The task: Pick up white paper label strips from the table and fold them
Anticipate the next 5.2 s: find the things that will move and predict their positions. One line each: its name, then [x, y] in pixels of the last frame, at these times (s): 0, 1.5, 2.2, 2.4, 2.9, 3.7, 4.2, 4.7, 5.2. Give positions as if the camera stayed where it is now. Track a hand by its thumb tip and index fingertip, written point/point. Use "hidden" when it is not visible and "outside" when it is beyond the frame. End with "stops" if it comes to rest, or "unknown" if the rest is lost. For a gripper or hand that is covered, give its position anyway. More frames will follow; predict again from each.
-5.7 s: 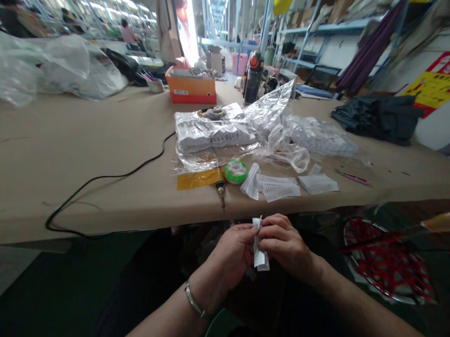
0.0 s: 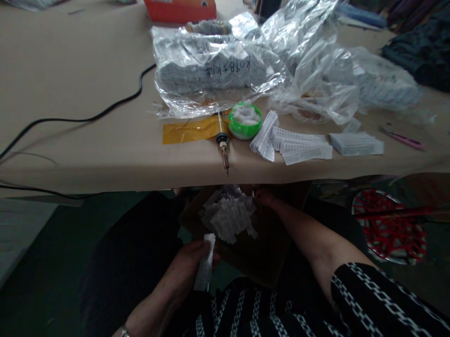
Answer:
white paper label strips: [205, 263] [234, 310] [235, 331] [229, 330] [226, 332] [214, 245] [225, 189] [226, 182] [226, 178]
left hand: [215, 239]/[215, 250] [245, 283]/[251, 294] [250, 303]/[257, 311] [246, 297]/[252, 310] [243, 299]/[250, 323] [226, 247]/[233, 255] [222, 189]/[229, 195] [221, 183]/[228, 189] [220, 178]/[226, 186]
right hand: [249, 194]/[248, 192] [240, 265]/[242, 265] [242, 316]/[235, 296] [239, 309]/[223, 273] [240, 311]/[225, 277] [218, 244]/[229, 250] [229, 188]/[231, 194] [232, 180]/[231, 186] [231, 176]/[230, 183]

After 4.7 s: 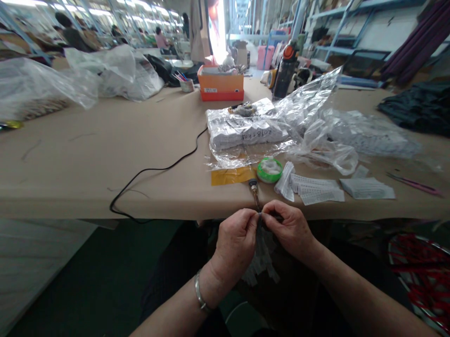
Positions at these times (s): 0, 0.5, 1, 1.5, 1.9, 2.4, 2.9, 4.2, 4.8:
white paper label strips: hidden hidden hidden [290, 210] [287, 233] [301, 238] [297, 244] [291, 247] [291, 258]
left hand: [256, 218]/[261, 223] [255, 213]/[258, 220] [249, 237]/[250, 224] [284, 218]/[292, 224] [294, 221]/[295, 221] [304, 229]/[308, 231] [307, 228]/[307, 232] [301, 238]/[300, 239] [297, 239]/[300, 243]
right hand: [264, 216]/[263, 221] [263, 213]/[262, 218] [293, 206]/[291, 193] [300, 226]/[293, 225] [313, 209]/[308, 198] [310, 239]/[304, 241] [321, 239]/[315, 227] [298, 262]/[290, 266] [307, 274]/[302, 251]

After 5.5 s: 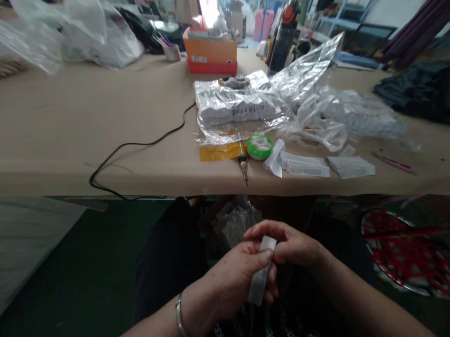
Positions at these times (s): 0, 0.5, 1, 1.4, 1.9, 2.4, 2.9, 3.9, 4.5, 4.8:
white paper label strips: [262, 271] [258, 291] [255, 278] [250, 241] [248, 200] [247, 192] [246, 189] hidden hidden hidden
white paper label strips: hidden hidden hidden hidden hidden hidden hidden hidden [279, 192] [274, 205]
left hand: [277, 250]/[281, 265] [275, 271]/[276, 285] [268, 260]/[270, 277] [259, 237]/[262, 255] [246, 200]/[249, 204] [243, 191]/[248, 197] [243, 188]/[246, 195] [246, 215]/[250, 217] [277, 185]/[284, 189] [282, 192]/[282, 193]
right hand: [274, 259]/[256, 240] [268, 274]/[256, 252] [265, 256]/[261, 247] [251, 232]/[254, 237] [249, 199]/[251, 204] [250, 190]/[250, 195] [251, 186]/[250, 192] [279, 180]/[280, 172] [289, 206]/[283, 207] [300, 187]/[297, 174]

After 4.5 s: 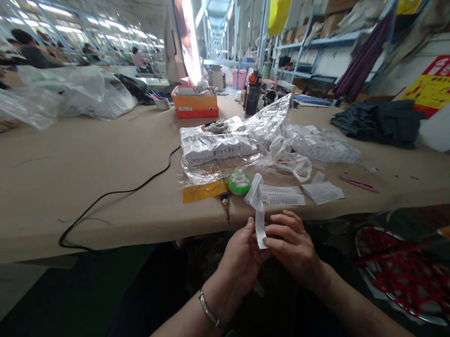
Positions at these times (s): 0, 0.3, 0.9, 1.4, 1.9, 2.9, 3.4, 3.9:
white paper label strips: [260, 228] [259, 242] [268, 248] [268, 252] [266, 258] [256, 266] [262, 330] outside
left hand: [258, 221]/[266, 225] [265, 227]/[266, 228] [273, 237]/[277, 237] [275, 236]/[277, 240] [272, 240]/[273, 242] [264, 246]/[265, 250] [274, 298]/[283, 328] [268, 312]/outside
right hand: [271, 243]/[265, 245] [281, 220]/[276, 207] [277, 248]/[273, 252] [276, 260]/[268, 255] [326, 208]/[321, 201] [262, 285]/[252, 282] [284, 325]/[259, 293] [269, 329]/[252, 287]

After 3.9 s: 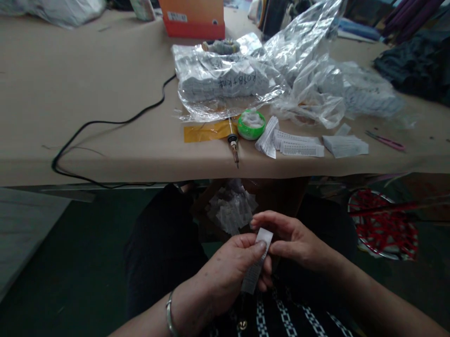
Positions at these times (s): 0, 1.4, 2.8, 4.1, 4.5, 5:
white paper label strips: [257, 260] [233, 230] [235, 196] [235, 170] hidden hidden
left hand: [270, 240]/[274, 258] [238, 211]/[245, 212] [239, 200]/[245, 204] [232, 170]/[238, 176] [230, 187]/[231, 177] [260, 176]/[265, 182]
right hand: [270, 251]/[255, 221] [247, 238]/[246, 203] [239, 195]/[244, 199] [239, 169]/[239, 174] [271, 165]/[269, 155] [278, 172]/[272, 172]

